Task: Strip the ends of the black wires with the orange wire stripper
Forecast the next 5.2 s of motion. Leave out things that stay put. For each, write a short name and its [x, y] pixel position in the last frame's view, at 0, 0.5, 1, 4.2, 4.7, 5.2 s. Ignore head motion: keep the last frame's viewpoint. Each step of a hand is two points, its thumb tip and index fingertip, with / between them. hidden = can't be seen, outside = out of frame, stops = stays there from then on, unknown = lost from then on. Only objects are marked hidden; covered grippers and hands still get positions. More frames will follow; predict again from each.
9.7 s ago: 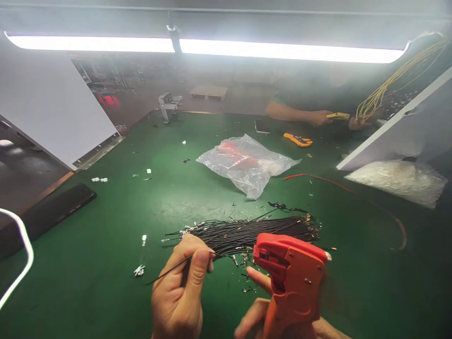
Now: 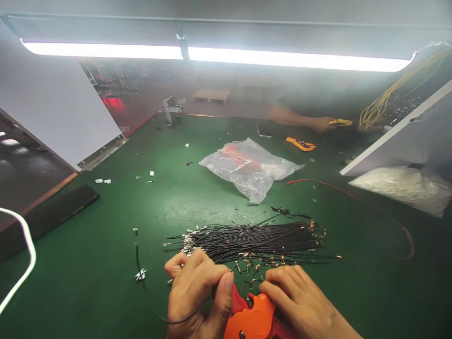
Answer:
single black wire: [168, 321] [186, 325] [213, 311] [202, 319] [202, 321] [203, 323]
left hand: [225, 274]/[236, 288] [236, 286]/[242, 308] [250, 293]/[254, 311] [242, 290]/[243, 316] unknown
right hand: [266, 324]/[262, 290] [274, 304]/[264, 276] [280, 293]/[270, 298] [265, 311]/[251, 279] [280, 294]/[273, 305] [284, 279]/[283, 287]

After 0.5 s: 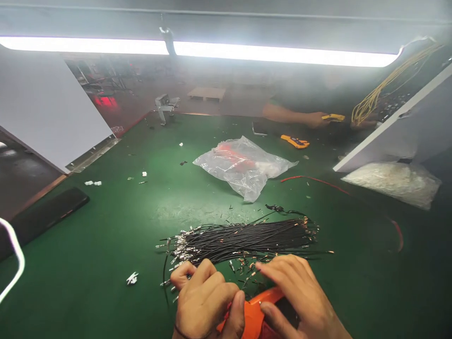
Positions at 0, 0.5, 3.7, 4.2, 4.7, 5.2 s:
single black wire: [177, 330] [205, 313] [192, 323] [193, 325] [193, 327] [195, 316]
left hand: [228, 287]/[234, 309] [242, 293]/[247, 312] [234, 291]/[235, 317] unknown
right hand: [266, 303]/[257, 275] [273, 292]/[263, 297] [256, 312]/[242, 280] [271, 294]/[264, 305] [276, 278]/[274, 286] [291, 300]/[296, 304]

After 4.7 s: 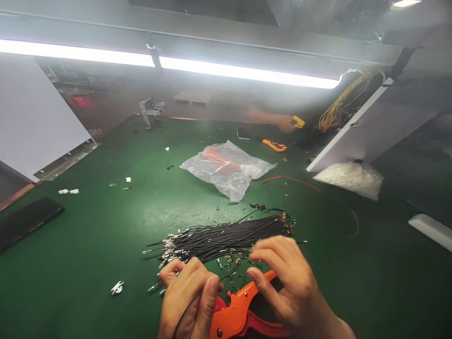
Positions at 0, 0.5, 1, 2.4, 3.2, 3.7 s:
orange and red wire stripper: [237, 313] [237, 313] [237, 313] [257, 265] [254, 275] [252, 270]
single black wire: [182, 322] [184, 311] [178, 318] [223, 266] [224, 279] hidden
left hand: [211, 281]/[220, 302] [211, 279]/[219, 297] [206, 278]/[217, 304] [201, 281]/[209, 320] [203, 277]/[208, 326] [208, 286]/[210, 328]
right hand: [257, 268]/[256, 275] [271, 286]/[274, 289] outside/[250, 283] [262, 320]/[234, 289] outside/[227, 302] [270, 328]/[238, 311]

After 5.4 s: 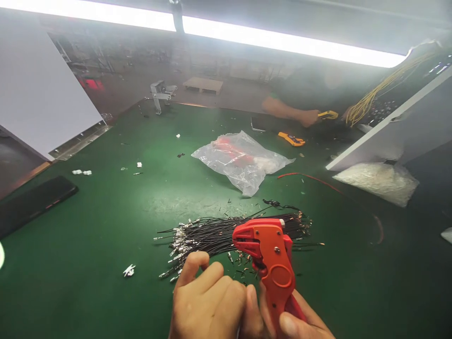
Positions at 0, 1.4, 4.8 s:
single black wire: hidden [161, 276] [195, 246]
left hand: [230, 277]/[232, 317] [196, 247]/[210, 288] [217, 239]/[217, 279]

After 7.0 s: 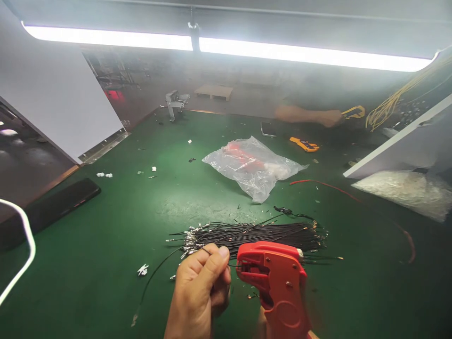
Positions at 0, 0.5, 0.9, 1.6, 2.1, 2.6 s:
orange and red wire stripper: [282, 294] [279, 294] [280, 293] [287, 285] [293, 273] [253, 313]
single black wire: [181, 248] [182, 249] [183, 249] [176, 257] [167, 300] [169, 325]
left hand: [230, 243]/[223, 280] [230, 243]/[216, 280] [228, 243]/[219, 276] [224, 243]/[221, 278] [215, 255]/[213, 259] [233, 270]/[239, 273]
right hand: [243, 276]/[231, 278] [266, 320]/[247, 306] [245, 280]/[234, 280] [270, 293]/[248, 303] [292, 294]/[287, 257] [260, 303]/[252, 281]

